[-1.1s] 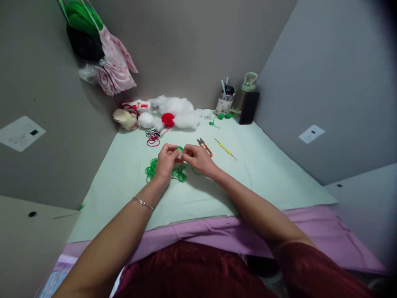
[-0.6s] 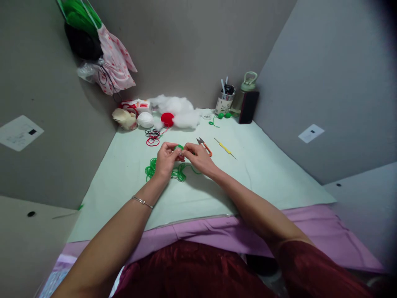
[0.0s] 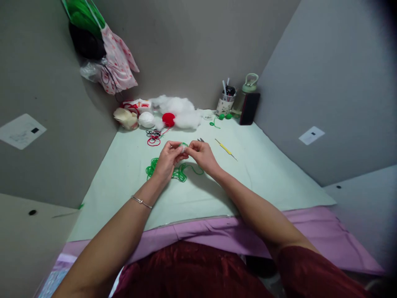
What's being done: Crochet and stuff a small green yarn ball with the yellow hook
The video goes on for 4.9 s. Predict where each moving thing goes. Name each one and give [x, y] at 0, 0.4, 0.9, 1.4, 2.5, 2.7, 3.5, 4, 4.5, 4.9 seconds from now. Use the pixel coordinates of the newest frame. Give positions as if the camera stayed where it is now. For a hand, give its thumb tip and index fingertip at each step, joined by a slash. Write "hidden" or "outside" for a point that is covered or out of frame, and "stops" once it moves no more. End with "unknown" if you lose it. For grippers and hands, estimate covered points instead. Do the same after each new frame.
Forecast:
small green crocheted ball: [184, 147] [180, 149] [183, 147] [183, 144] [180, 147] [177, 147] [176, 147] [175, 146] [179, 147] [180, 148]
yellow crochet hook: [226, 149] [226, 149] [226, 149] [226, 149] [226, 149] [226, 149] [225, 147] [196, 151] [198, 161] [203, 161]
right hand: [182, 146]/[190, 155] [182, 146]/[186, 157] [183, 147]/[193, 154] [181, 146]/[189, 152] [178, 146]/[184, 158] [173, 149]/[178, 163] [216, 144]/[219, 142] [190, 147]/[185, 149] [184, 151]/[185, 158] [185, 151]/[187, 156]

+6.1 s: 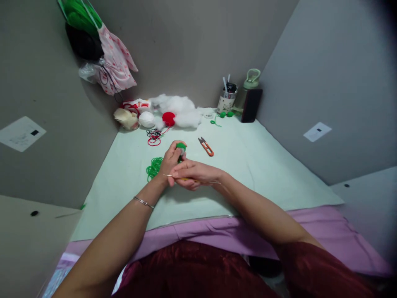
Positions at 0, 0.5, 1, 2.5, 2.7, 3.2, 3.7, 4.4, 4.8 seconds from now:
yellow crochet hook: [186, 179] [198, 159] [199, 159] hidden hidden [197, 175] [192, 149] stops
right hand: [171, 173]/[173, 183] [186, 150]/[185, 155] [184, 150]/[183, 157] [182, 150]/[183, 158] [179, 154]/[182, 159] [178, 162]/[177, 169] [183, 150]/[182, 147] [184, 151]/[183, 147] [188, 143]/[184, 147]

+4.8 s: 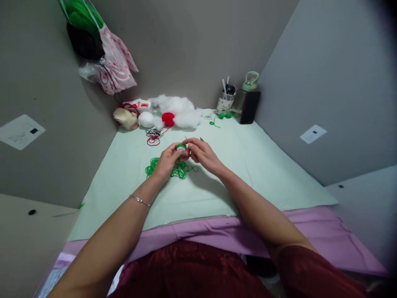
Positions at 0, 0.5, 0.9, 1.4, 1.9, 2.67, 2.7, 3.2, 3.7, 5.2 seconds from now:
small green crocheted ball: [182, 148] [183, 151] [183, 151] [178, 149] [178, 149] [178, 150] [178, 150] [178, 146] [172, 142] [182, 146]
yellow crochet hook: [193, 148] [194, 150] [196, 148] [199, 164] [200, 162] [191, 167] [192, 167] [203, 161] [217, 150] [219, 154]
left hand: [187, 149]/[185, 145] [191, 154]/[189, 148] [189, 151]/[188, 147] [184, 150]/[183, 148] [183, 149]/[183, 147] [180, 149]/[182, 151] [180, 149]/[182, 151] [179, 149]/[181, 146] [173, 143]/[177, 140] [183, 148]/[184, 141]
right hand: [188, 144]/[184, 147] [185, 152]/[189, 150] [189, 151]/[188, 149] [182, 154]/[182, 159] [182, 153]/[179, 160] [177, 159]/[184, 164] [177, 159]/[184, 164] [184, 157]/[182, 170] [206, 146]/[207, 152] [181, 146]/[188, 158]

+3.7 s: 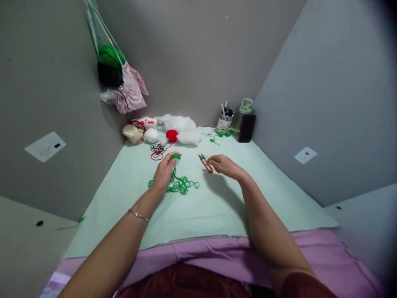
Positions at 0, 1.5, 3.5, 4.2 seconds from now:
small green crocheted ball: [176, 158] [186, 162] [185, 165] [183, 167]
left hand: [177, 160]/[181, 156] [187, 164]/[188, 158] [186, 162]/[185, 162] unknown
right hand: [208, 163]/[208, 168] [185, 163]/[190, 174] [185, 166]/[193, 173] [183, 171]/[185, 176]

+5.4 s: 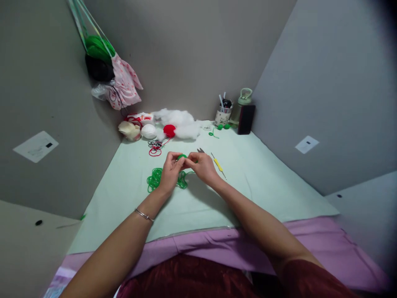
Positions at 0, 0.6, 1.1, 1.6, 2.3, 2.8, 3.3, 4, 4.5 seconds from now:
right hand: [185, 159]/[190, 167] [182, 166]/[181, 169] [185, 160]/[189, 166] [183, 165]/[183, 170] [179, 166]/[177, 170] [178, 165]/[179, 170] [185, 157]/[189, 162] [179, 164]/[181, 165] [179, 163]/[185, 170]

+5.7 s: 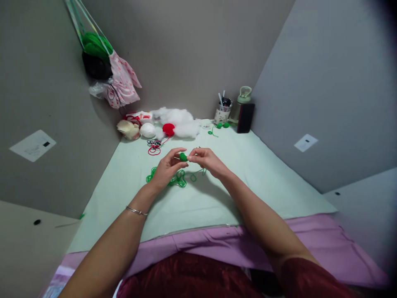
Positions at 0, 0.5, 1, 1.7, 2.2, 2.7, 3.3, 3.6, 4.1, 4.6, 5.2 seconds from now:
small green crocheted ball: [183, 157] [188, 163] [190, 165] [135, 142] [162, 147] [174, 154] [165, 148] [155, 145] [165, 150] [150, 145] [149, 145]
left hand: [189, 163]/[185, 152] [193, 169]/[191, 162] [195, 168]/[193, 163] [134, 136]/[131, 140] [171, 150]/[163, 144] [181, 156]/[176, 153] [172, 148]/[165, 146] [161, 142]/[156, 143] [173, 148]/[167, 147] [157, 142]/[151, 144] [156, 142]/[149, 143]
right hand: [186, 157]/[190, 162] [191, 164]/[195, 166] [192, 160]/[197, 163] [219, 133]/[214, 140] [195, 154]/[193, 146] [209, 137]/[210, 142] [174, 170]/[172, 167] [186, 157]/[184, 156] [181, 159]/[181, 155] [181, 160]/[180, 163] [190, 241]/[191, 242]

